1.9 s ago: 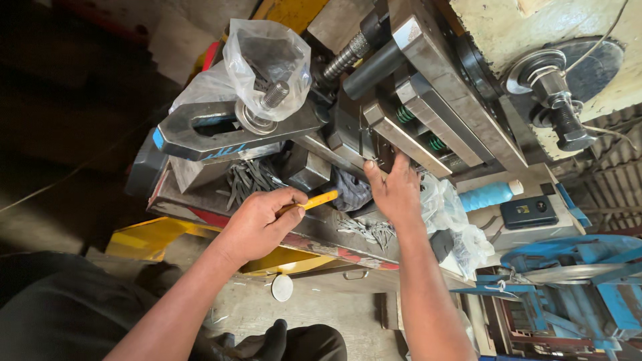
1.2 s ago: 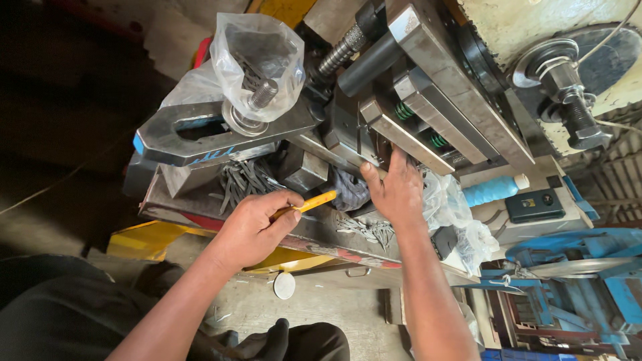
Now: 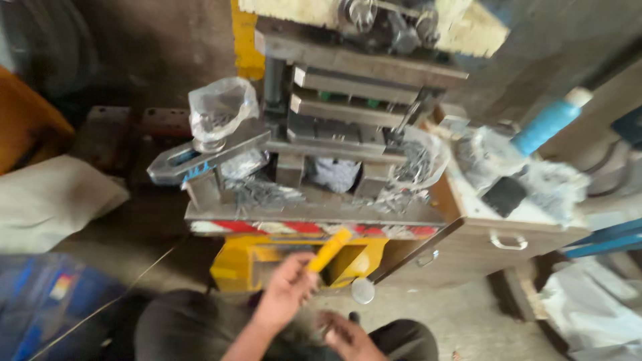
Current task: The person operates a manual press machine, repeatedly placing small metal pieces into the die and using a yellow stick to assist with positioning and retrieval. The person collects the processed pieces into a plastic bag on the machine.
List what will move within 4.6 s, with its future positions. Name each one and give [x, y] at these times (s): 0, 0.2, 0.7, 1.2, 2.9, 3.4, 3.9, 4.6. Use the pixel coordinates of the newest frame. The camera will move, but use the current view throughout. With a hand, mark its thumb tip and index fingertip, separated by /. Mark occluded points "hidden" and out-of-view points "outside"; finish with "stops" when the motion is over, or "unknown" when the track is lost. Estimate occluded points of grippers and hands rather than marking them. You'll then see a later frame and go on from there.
yellow utility knife: [327, 252] [349, 320] [372, 339] [358, 317] hidden [368, 210] [326, 196] [324, 199]
left hand: [314, 277]/[314, 261] [329, 339]/[333, 315] [284, 359]/[282, 342] outside/[248, 341] [240, 343]/[239, 336] [233, 320]/[231, 328] [209, 300]/[209, 312] [316, 225]/[311, 224]
right hand: [329, 335]/[322, 319] [335, 332]/[326, 331] [365, 331]/[347, 333] [347, 323]/[338, 324] unknown

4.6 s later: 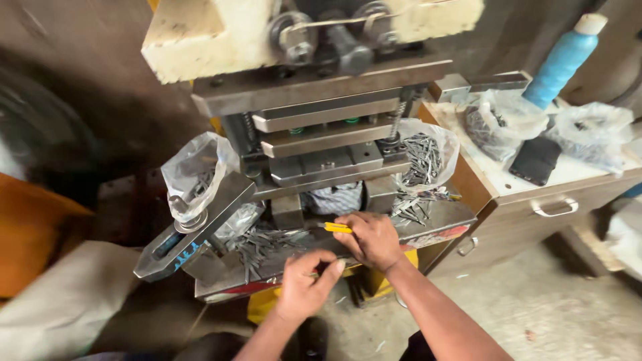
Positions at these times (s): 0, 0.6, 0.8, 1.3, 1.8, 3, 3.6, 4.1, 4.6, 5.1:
yellow utility knife: [341, 229] [343, 224] [351, 223] [379, 204] [376, 205] [312, 175] [324, 186] [316, 239] [312, 238] [296, 212]
left hand: [340, 263]/[335, 262] [352, 283]/[344, 277] [350, 282]/[341, 279] [342, 281]/[338, 276] [346, 282]/[341, 276] [309, 191]/[303, 187] [310, 210]/[309, 207] [301, 262]/[302, 255] [296, 264]/[296, 255] [288, 239]/[285, 230]
right hand: [336, 236]/[341, 223] [338, 229]/[346, 221] [345, 227]/[352, 220] [376, 216]/[364, 219] [378, 215]/[363, 220] [383, 226]/[382, 220] [383, 221]/[387, 210] [334, 182]/[346, 148] [452, 169]/[461, 163] [409, 220]/[415, 209]

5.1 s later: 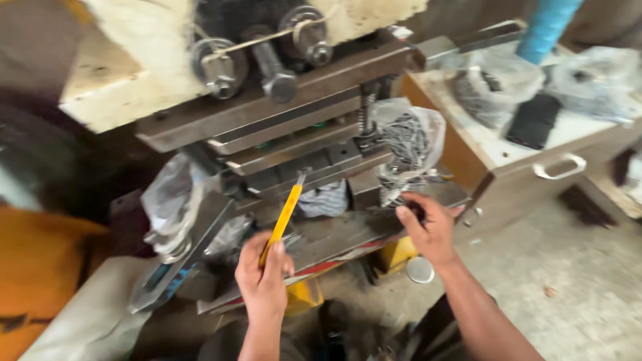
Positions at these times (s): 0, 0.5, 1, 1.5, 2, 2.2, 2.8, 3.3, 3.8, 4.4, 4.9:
yellow utility knife: [284, 218] [279, 173] [291, 168] [354, 292] [369, 296] [373, 296] [373, 295] [366, 294] [362, 295] [360, 297] [358, 301]
left hand: [279, 246]/[275, 237] [274, 180]/[272, 177] [287, 174]/[286, 171] [335, 301]/[335, 297] [361, 308]/[359, 305] [366, 308]/[363, 305] [368, 307]/[365, 304] [363, 306]/[361, 304] [360, 306]/[358, 305] [358, 307]/[355, 303] [354, 314]/[353, 309]
right hand: [401, 208]/[405, 196] [395, 211]/[398, 197] [394, 213]/[397, 199] [362, 209]/[364, 182] [338, 174]/[332, 149] [351, 160]/[345, 154] [342, 178]/[344, 142] [324, 163]/[334, 124] [323, 156]/[334, 120] [329, 151]/[341, 120] [321, 172]/[322, 137]

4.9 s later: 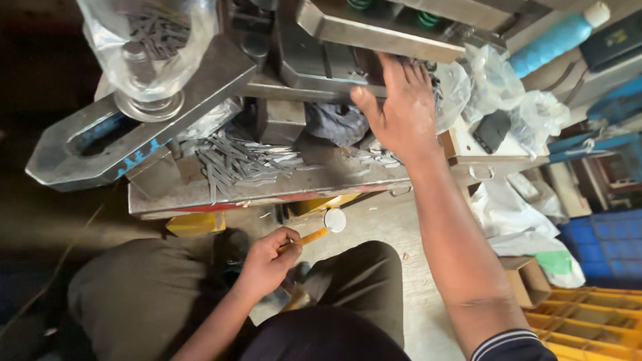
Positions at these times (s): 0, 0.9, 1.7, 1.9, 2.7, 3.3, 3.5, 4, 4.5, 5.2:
yellow utility knife: [309, 238] [305, 239] [321, 238] [321, 237] [323, 241] [326, 243] [322, 242] [322, 244] [321, 242] [315, 242]
left hand: [301, 250]/[301, 244] [300, 246]/[299, 242] [315, 249]/[313, 246] [315, 248]/[312, 247] [317, 251]/[315, 249] [318, 253]/[317, 249] [316, 252]/[314, 247] [316, 255]/[314, 250] [315, 253]/[313, 244] [310, 253]/[308, 245]
right hand: [358, 90]/[382, 48] [378, 175]/[384, 169] [353, 66]/[374, 28] [357, 59]/[376, 27] [354, 78]/[384, 29] [362, 79]/[389, 38] [358, 81]/[393, 34] [346, 90]/[382, 36] [355, 86]/[396, 29] [363, 88]/[394, 39]

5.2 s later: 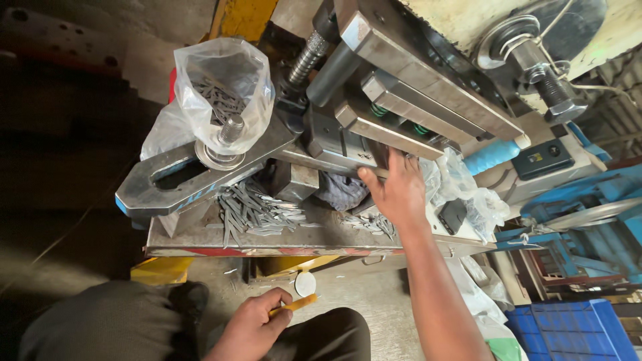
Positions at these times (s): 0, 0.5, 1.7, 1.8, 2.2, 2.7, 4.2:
yellow utility knife: [297, 304] [298, 306] [303, 304] [303, 304] [302, 304] [290, 294] [264, 155]
left hand: [290, 314]/[289, 306] [292, 317]/[288, 312] [296, 315]/[296, 306] [296, 315]/[296, 307] [296, 314]/[295, 306] [281, 308]/[280, 305] [248, 175]/[246, 171]
right hand: [363, 169]/[391, 138] [394, 173]/[397, 168] [365, 161]/[389, 136] [365, 158]/[386, 135] [366, 145]/[383, 128] [345, 177]/[374, 138] [314, 171]/[317, 133]

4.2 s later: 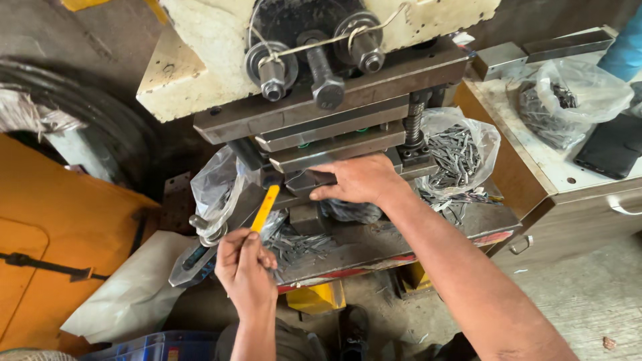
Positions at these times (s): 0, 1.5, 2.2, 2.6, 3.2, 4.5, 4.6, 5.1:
yellow utility knife: [263, 213] [292, 192] [386, 298] [383, 302] [388, 314] [381, 315] stops
left hand: [256, 233]/[253, 231] [291, 207]/[288, 209] [378, 305]/[375, 303] [377, 310]/[376, 309] [379, 321]/[377, 317] [375, 323]/[373, 320] stops
right hand: [314, 202]/[315, 166] [316, 199]/[316, 158] [304, 199]/[305, 193] [224, 184]/[209, 175] [314, 200]/[311, 156] [316, 204]/[304, 160] [318, 198]/[310, 149] [332, 185]/[337, 134]

